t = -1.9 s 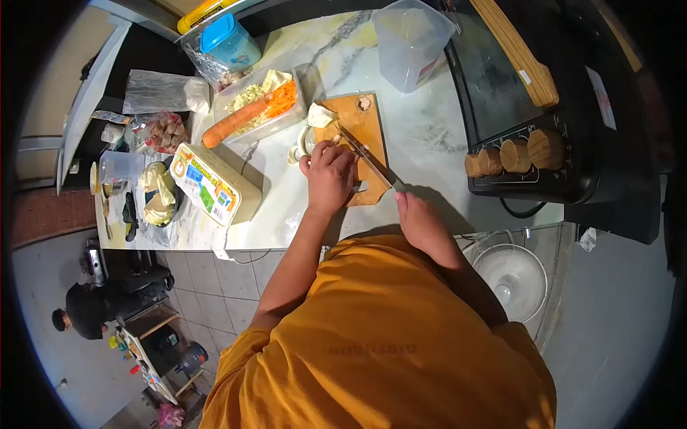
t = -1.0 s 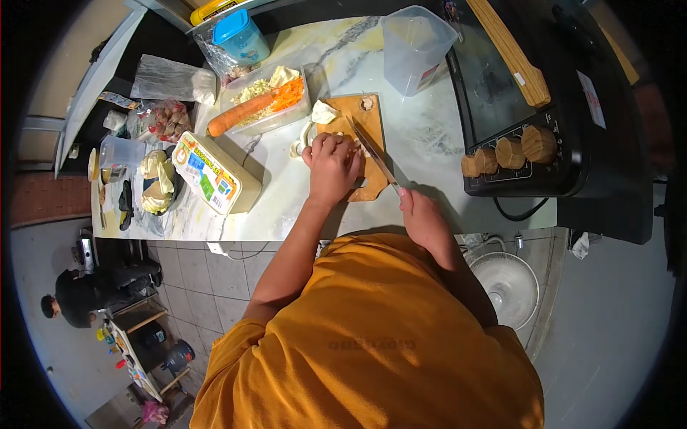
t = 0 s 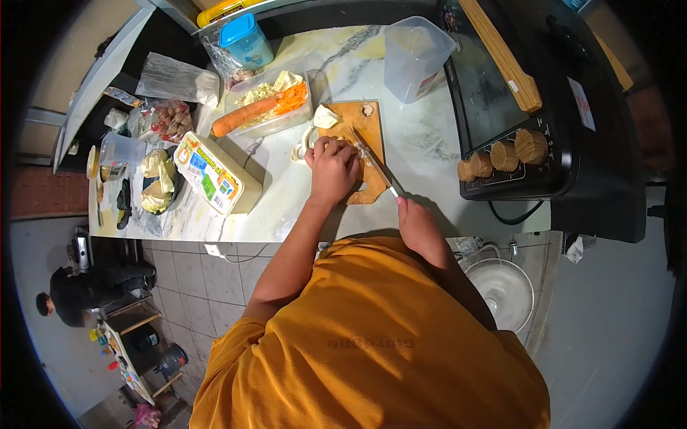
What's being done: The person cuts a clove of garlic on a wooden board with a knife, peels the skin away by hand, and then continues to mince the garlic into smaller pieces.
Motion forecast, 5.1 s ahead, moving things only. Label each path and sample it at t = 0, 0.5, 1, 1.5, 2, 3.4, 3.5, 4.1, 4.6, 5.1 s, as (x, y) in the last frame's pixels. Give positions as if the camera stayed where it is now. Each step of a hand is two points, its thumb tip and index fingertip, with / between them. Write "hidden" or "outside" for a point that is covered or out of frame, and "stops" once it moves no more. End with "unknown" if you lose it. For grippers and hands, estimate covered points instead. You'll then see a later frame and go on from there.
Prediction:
kitchen knife: (382, 174) (379, 169) (386, 165) (382, 166) (389, 163) (387, 157) (382, 154) (372, 151) (380, 157) (371, 176)
chopped cabbage bits: (357, 149) (359, 155) (361, 150) (359, 152) (362, 150) (341, 131) (316, 117) hidden hidden hidden
left hand: (354, 160)/(355, 152) (359, 163)/(356, 153) (361, 166)/(356, 154) (363, 165)/(352, 143) (367, 158)/(356, 146) (350, 135)/(351, 131) (325, 117)/(325, 112) (252, 79)/(251, 81) (257, 87)/(254, 85) (249, 87)/(247, 85)
right hand: (399, 199)/(403, 212) (393, 193)/(397, 206) (400, 186)/(402, 199) (399, 188)/(402, 202) (404, 184)/(405, 197) (407, 180)/(404, 196) (402, 177)/(401, 196) (390, 174)/(389, 195) (395, 183)/(392, 204) (382, 201)/(382, 218)

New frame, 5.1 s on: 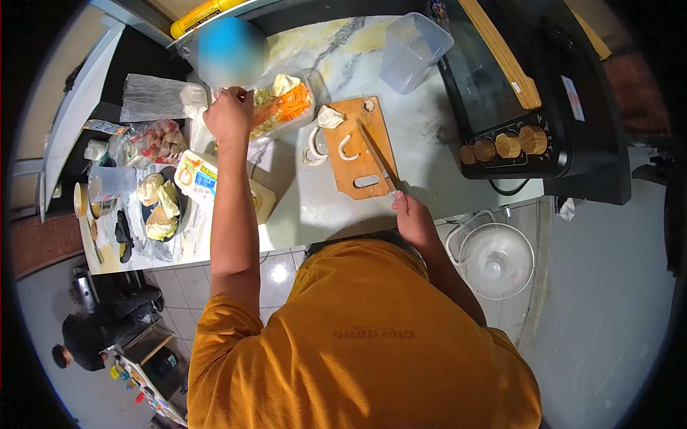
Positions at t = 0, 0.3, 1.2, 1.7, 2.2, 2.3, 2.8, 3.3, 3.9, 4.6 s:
kitchen knife: (382, 169) (393, 161) (411, 158) (409, 158) (401, 152) (399, 153) (375, 143) (378, 146) (387, 160) (381, 135)
left hand: (247, 96)/(244, 94) (315, 111)/(316, 102) (372, 150)/(371, 145) (366, 156)/(363, 150) (365, 155)/(366, 147) (351, 140)/(351, 132) (243, 95)/(243, 91) (328, 121)/(322, 115) (330, 116)/(327, 114) (308, 117)/(310, 111)
right hand: (397, 192)/(397, 207) (408, 185)/(405, 197) (422, 183)/(416, 195) (421, 182)/(415, 195) (417, 177)/(412, 192) (413, 175)/(409, 189) (395, 165)/(392, 180) (398, 170)/(395, 184) (394, 185)/(401, 193) (392, 161)/(402, 154)

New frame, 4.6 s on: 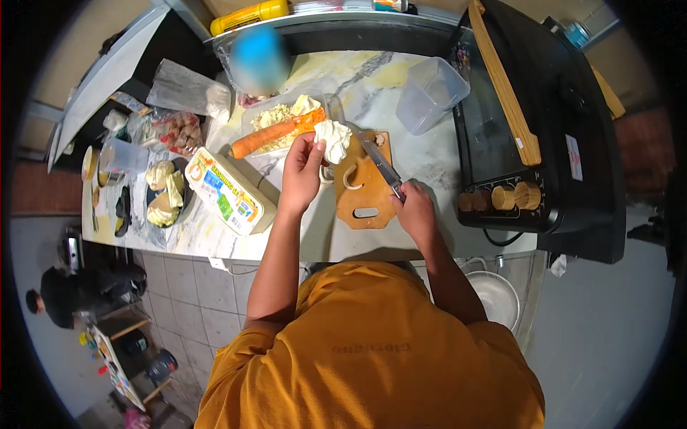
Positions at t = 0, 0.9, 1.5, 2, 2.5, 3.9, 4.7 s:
kitchen knife: (386, 172) (378, 151) stops
pale cabbage leaf piece: (333, 140) (392, 180) (388, 182) (372, 174) (368, 172) (366, 165) (366, 162)
curved white cabbage strip: (347, 179) (348, 179) (330, 165) hidden hidden hidden hidden
left hand: (321, 143)/(324, 137) (347, 182)/(341, 171) (329, 175)/(321, 175) (353, 173)/(350, 160) (357, 186)/(357, 168) (358, 174)/(364, 153) (356, 174)/(358, 164)
right hand: (392, 197)/(403, 193) (396, 181)/(396, 175) (392, 181)/(391, 179) (384, 169)/(378, 168) (382, 164)/(380, 163) (375, 165)/(374, 156) (372, 165)/(374, 155)

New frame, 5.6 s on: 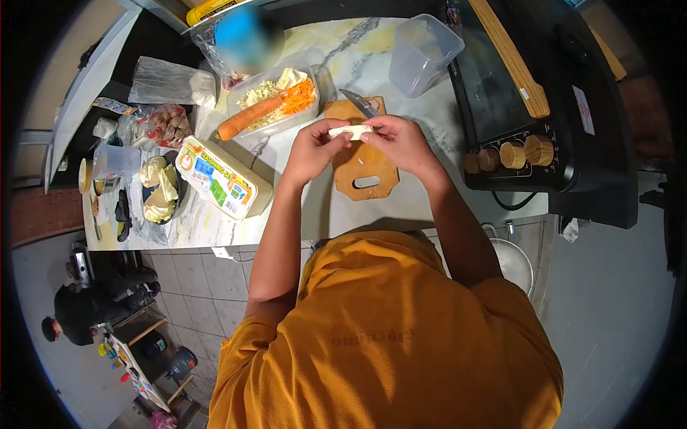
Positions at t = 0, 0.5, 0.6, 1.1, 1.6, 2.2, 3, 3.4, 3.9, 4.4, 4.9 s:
kitchen knife: (363, 105) (363, 105) (363, 105) hidden hidden (383, 129) (378, 159) (378, 169) (389, 162) (393, 157) (395, 156)
pale cabbage leaf piece: (351, 132) (321, 135) (317, 136) (262, 155) (248, 162) (314, 143) (316, 140) (316, 146) (342, 149) (367, 149) (368, 150)
left hand: (347, 138)/(349, 127) (318, 142)/(316, 133) (314, 144)/(312, 136) (260, 164)/(257, 153) (246, 172)/(243, 161) (312, 150)/(309, 142) (315, 151)/(314, 140) (315, 156)/(312, 144) (344, 154)/(340, 146) (361, 159)/(361, 147) (367, 160)/(368, 151)
right hand: (363, 137)/(364, 128) (362, 163)/(366, 161) (361, 162)/(366, 160) (296, 99)/(305, 98) (266, 75)/(268, 68) (401, 152)/(416, 146) (396, 181)/(399, 188) (397, 193)/(402, 197) (404, 186)/(409, 191) (408, 181)/(412, 186) (408, 181)/(412, 185)

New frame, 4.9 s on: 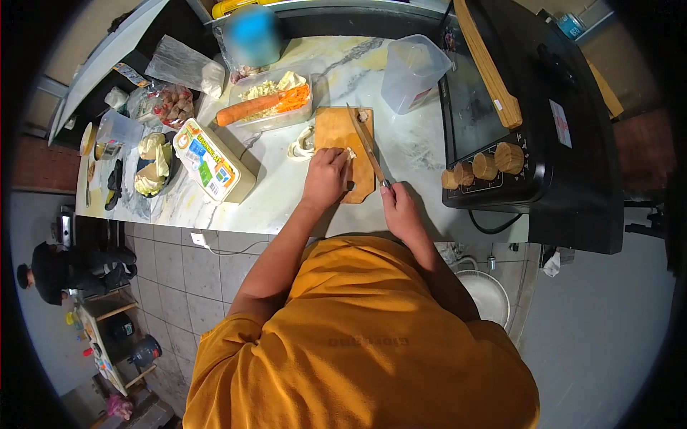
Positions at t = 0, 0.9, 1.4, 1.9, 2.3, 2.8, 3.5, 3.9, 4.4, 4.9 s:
kitchen knife: (374, 162) (371, 165) (366, 172) (364, 168) stops
right hand: (383, 189)/(388, 194) (379, 189)/(385, 194) (378, 191)/(381, 200) (371, 192)/(381, 199) stops

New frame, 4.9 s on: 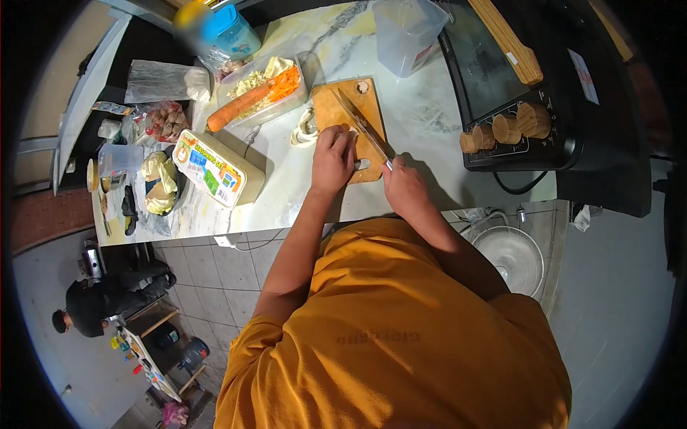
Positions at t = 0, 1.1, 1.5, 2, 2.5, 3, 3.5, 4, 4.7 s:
right hand: (383, 167)/(395, 169) (379, 173)/(392, 177) (380, 172)/(394, 175) (382, 169)/(395, 173) (378, 173)/(391, 177) (374, 174)/(386, 178) (378, 173)/(391, 177) (377, 170)/(390, 175) (372, 174)/(384, 178)

